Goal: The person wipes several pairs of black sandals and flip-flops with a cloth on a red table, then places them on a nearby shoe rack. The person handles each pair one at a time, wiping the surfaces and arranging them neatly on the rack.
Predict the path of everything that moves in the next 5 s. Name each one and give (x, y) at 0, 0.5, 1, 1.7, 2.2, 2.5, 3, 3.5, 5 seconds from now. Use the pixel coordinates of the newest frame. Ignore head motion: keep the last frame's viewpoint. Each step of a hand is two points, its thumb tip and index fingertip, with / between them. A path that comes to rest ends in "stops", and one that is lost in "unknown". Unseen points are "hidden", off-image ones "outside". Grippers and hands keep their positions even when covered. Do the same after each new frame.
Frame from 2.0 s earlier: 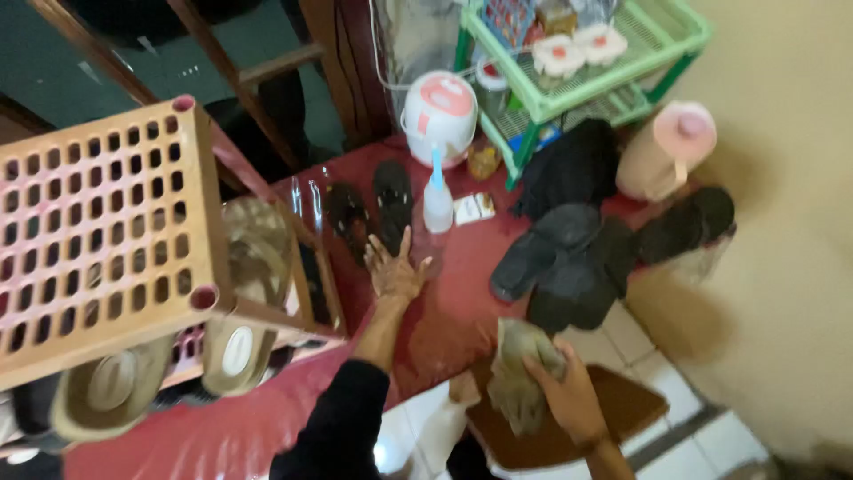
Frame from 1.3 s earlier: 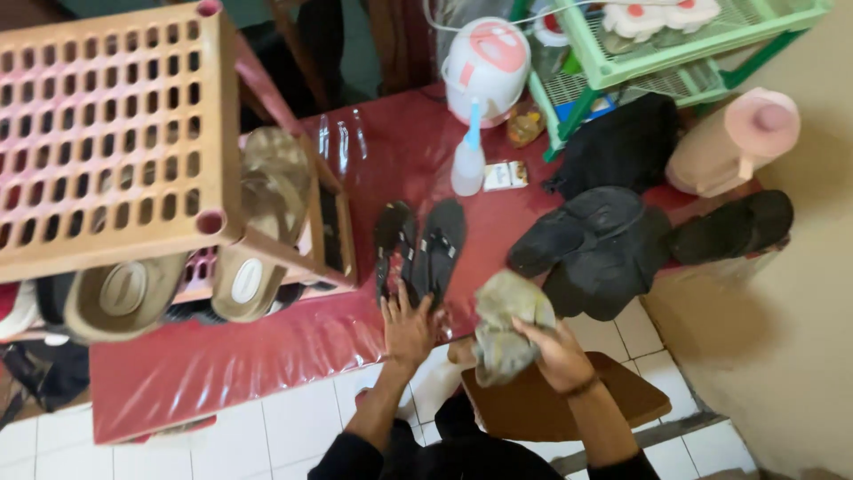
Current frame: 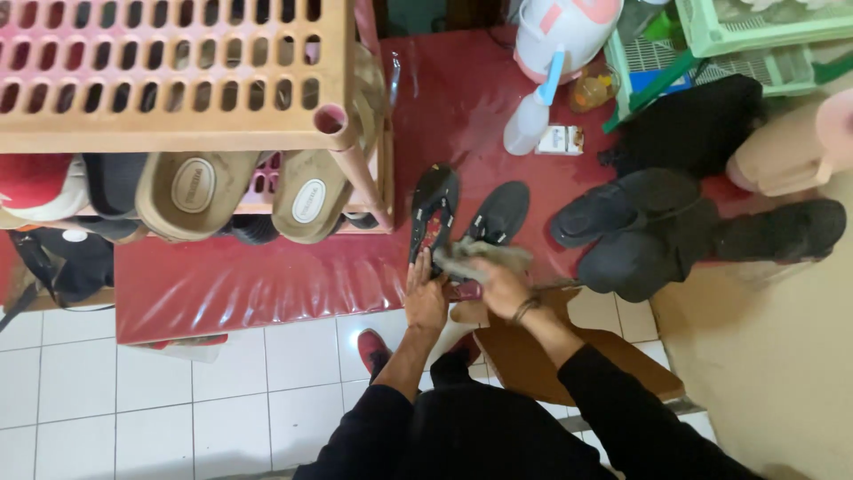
grey-beige cloth: (477, 259) (438, 196) (452, 191) (512, 258) (511, 224) (483, 268) (517, 221) (496, 289) (469, 216)
black flip-flop with worn sole: (432, 213) (411, 242) (429, 220) stops
black flip-flop: (494, 223) (494, 223) (494, 223) (479, 226) (482, 232) (493, 218) (481, 234) (487, 232) (464, 249)
left hand: (448, 282)/(448, 269) (448, 286)/(440, 269) (444, 315)/(439, 283) (454, 297)/(448, 273) (462, 294)/(460, 265) (470, 321)/(461, 269) (459, 299)/(462, 264) (463, 299)/(456, 265) (451, 311)/(454, 274)
right hand: (489, 279)/(473, 258) (418, 230)/(407, 206) (446, 222)/(439, 190) (544, 247)/(530, 225) (491, 259)/(490, 227) (496, 274)/(492, 268) (495, 252)/(494, 221) (524, 288)/(527, 268) (483, 208)/(481, 199)

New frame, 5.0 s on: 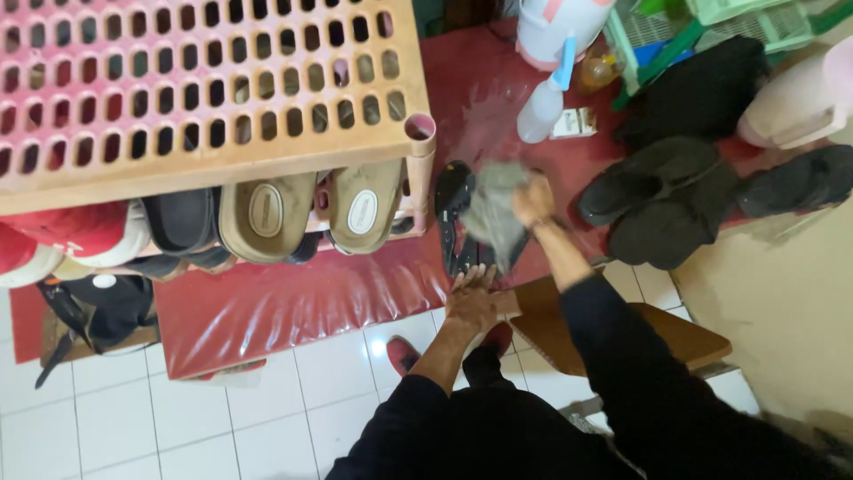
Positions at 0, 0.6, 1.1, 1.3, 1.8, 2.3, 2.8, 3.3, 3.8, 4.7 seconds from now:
grey-beige cloth: (498, 208) (469, 232) (510, 187) (497, 147) (489, 172) (483, 232) (555, 254) (515, 299) (513, 303) (549, 292)
black flip-flop: (507, 240) (522, 216) (522, 216) (522, 216) (522, 216) (522, 216) (522, 216) (535, 223) (536, 223) (524, 220)
left hand: (494, 302)/(492, 266) (489, 306)/(488, 291) (511, 304)/(493, 267) (504, 296)/(493, 263) (492, 297)/(490, 260) (491, 306)/(500, 288) (498, 277)/(490, 250) (473, 285)/(460, 263) (484, 276)/(477, 259) (480, 298)/(484, 274)
right hand: (512, 198)/(508, 189) (469, 278)/(456, 258) (534, 167)/(527, 152) (479, 192)/(472, 158) (468, 220)/(459, 197) (473, 260)/(464, 255) (593, 235)/(574, 215) (488, 272)/(513, 238) (499, 275)/(515, 249) (506, 289)/(488, 267)

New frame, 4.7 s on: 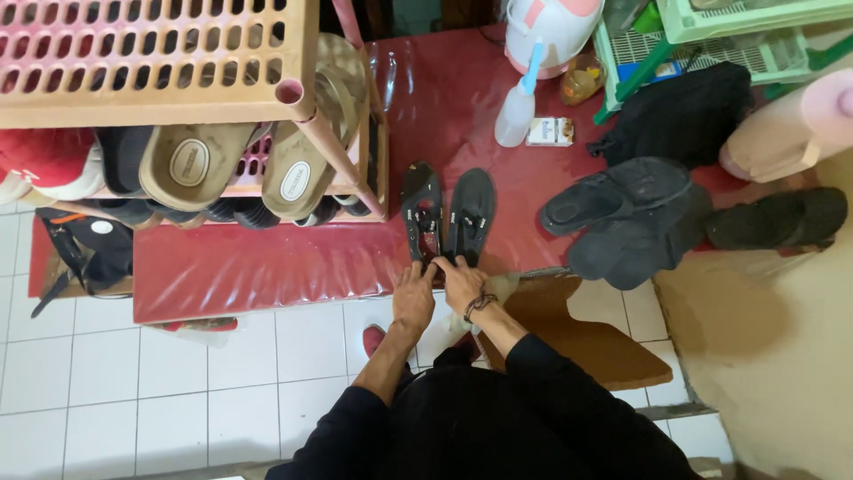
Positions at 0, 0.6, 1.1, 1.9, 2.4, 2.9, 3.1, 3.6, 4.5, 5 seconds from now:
grey-beige cloth: (490, 293) (464, 297) (452, 327) outside outside outside outside outside (604, 325) (624, 367)
black flip-flop with worn sole: (422, 215) (429, 218) (408, 251) hidden outside outside outside outside hidden hidden
black flip-flop: (469, 217) (478, 210) (415, 236) hidden outside outside outside outside hidden hidden
left hand: (425, 289)/(432, 267) (422, 279)/(422, 262) (336, 262)/(346, 253) outside outside outside outside outside (554, 249)/(538, 215) (578, 238)/(568, 189)
right hand: (451, 284)/(435, 260) (438, 256)/(453, 254) (413, 254)/(438, 251) unknown

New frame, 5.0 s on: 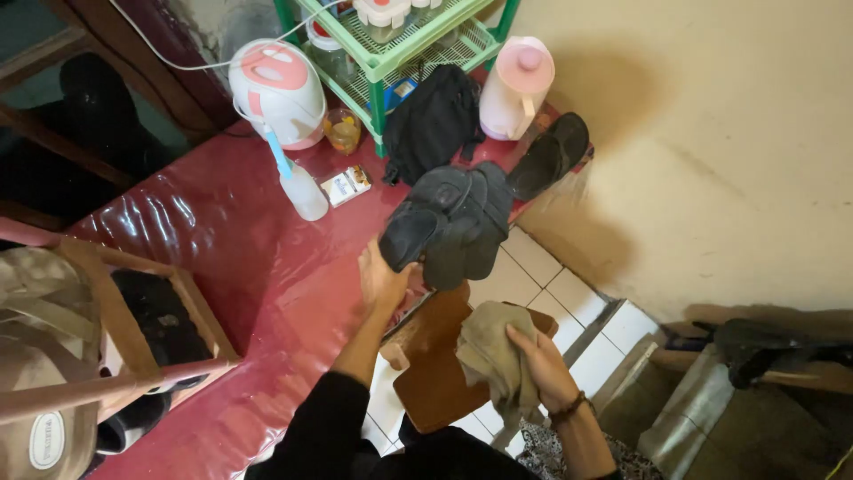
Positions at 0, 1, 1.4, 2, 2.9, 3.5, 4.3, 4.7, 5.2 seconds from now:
grey-beige cloth: (498, 357) (507, 228) (515, 217) (413, 321) (370, 340) (341, 293) (284, 350) (306, 375) (279, 358)
black buckle sandal: (421, 219) (348, 272) (351, 271) (346, 267) (302, 299) (279, 313) stops
black buckle sandal: (548, 156) (553, 145) (556, 139) (426, 210) (351, 274) (346, 285) stops
left hand: (412, 267)/(378, 235) (382, 328)/(367, 320) (379, 323)/(359, 316) (369, 318)/(350, 313) (330, 350)/(294, 338) (292, 410)/(287, 381) (275, 438)/(274, 408) (270, 448)/(277, 411) (271, 437)/(266, 400)
right hand: (513, 326)/(497, 326) (513, 191)/(542, 178) (525, 178)/(535, 175) (429, 283)/(431, 275) (361, 306)/(376, 285) (352, 326)/(351, 302) (264, 386)/(254, 352) (295, 411)/(280, 396) (265, 384)/(257, 350)

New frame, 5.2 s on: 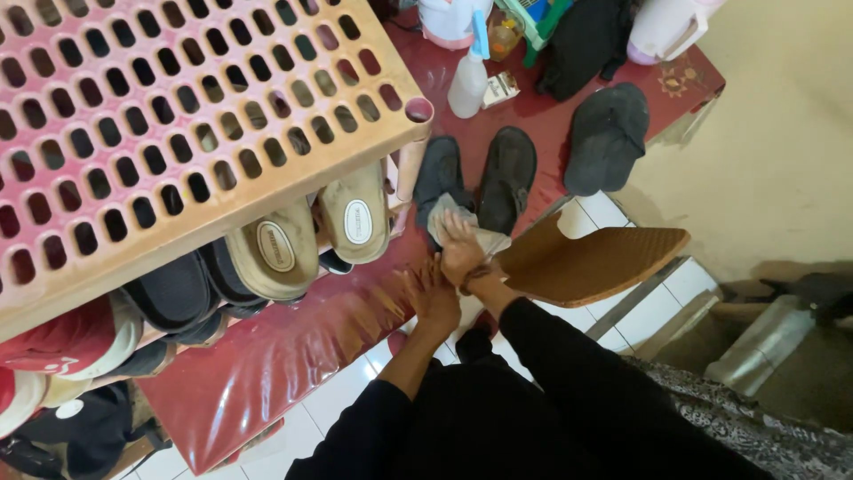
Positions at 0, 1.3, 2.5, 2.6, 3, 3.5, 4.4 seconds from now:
grey-beige cloth: (464, 229) (507, 235) (559, 169) (572, 144) (546, 155) (558, 142) (475, 152)
black buckle sandal: (439, 187) (439, 187) (439, 187) (439, 187) (439, 187) (439, 187) (453, 211)
black buckle sandal: (505, 180) (505, 180) (526, 184) (529, 178) (530, 178) (551, 171) (572, 142)
left hand: (453, 295)/(447, 265) (506, 265)/(494, 244) (522, 259)/(511, 231) (517, 264)/(510, 233) (521, 263)/(506, 233) (521, 264)/(510, 231) (484, 249)/(462, 225)
right hand: (446, 251)/(444, 219) (512, 234)/(503, 229) (592, 151)/(578, 139) (597, 137)/(588, 130) (539, 195)/(536, 165) (557, 129)/(550, 115) (450, 172)/(448, 143)

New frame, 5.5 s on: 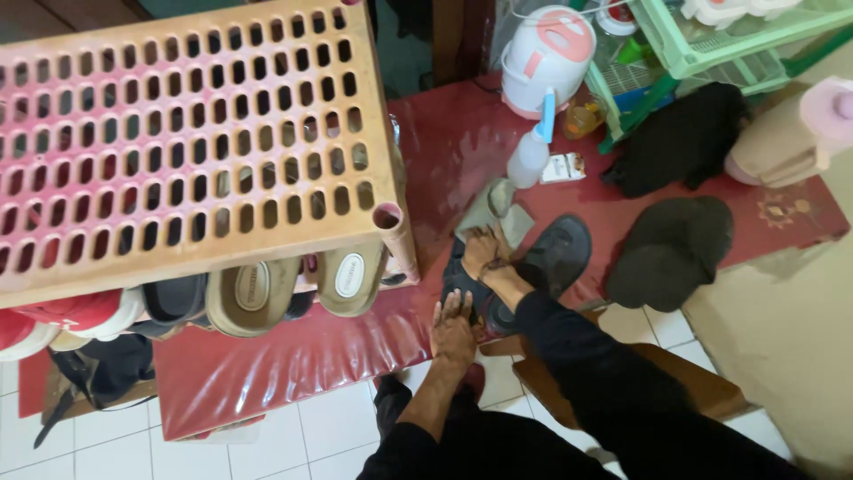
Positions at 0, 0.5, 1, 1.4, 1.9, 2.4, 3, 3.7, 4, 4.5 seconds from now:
grey-beige cloth: (494, 217) (539, 196) (505, 213) (493, 235) (485, 214) (477, 237) (479, 231) (486, 237) (524, 251) (487, 289)
black buckle sandal: (464, 273) (475, 257) (466, 262) (463, 274) (464, 270) (471, 267) (465, 273) (469, 272) (472, 263) (475, 251)
right hand: (468, 251)/(464, 227) (561, 201)/(559, 191) (492, 238)/(493, 218) (496, 276)/(488, 261) (465, 235)/(460, 215) (484, 235)/(476, 229) (468, 267)/(459, 249) (494, 263)/(476, 254) (561, 273)/(556, 249) (456, 303)/(459, 275)

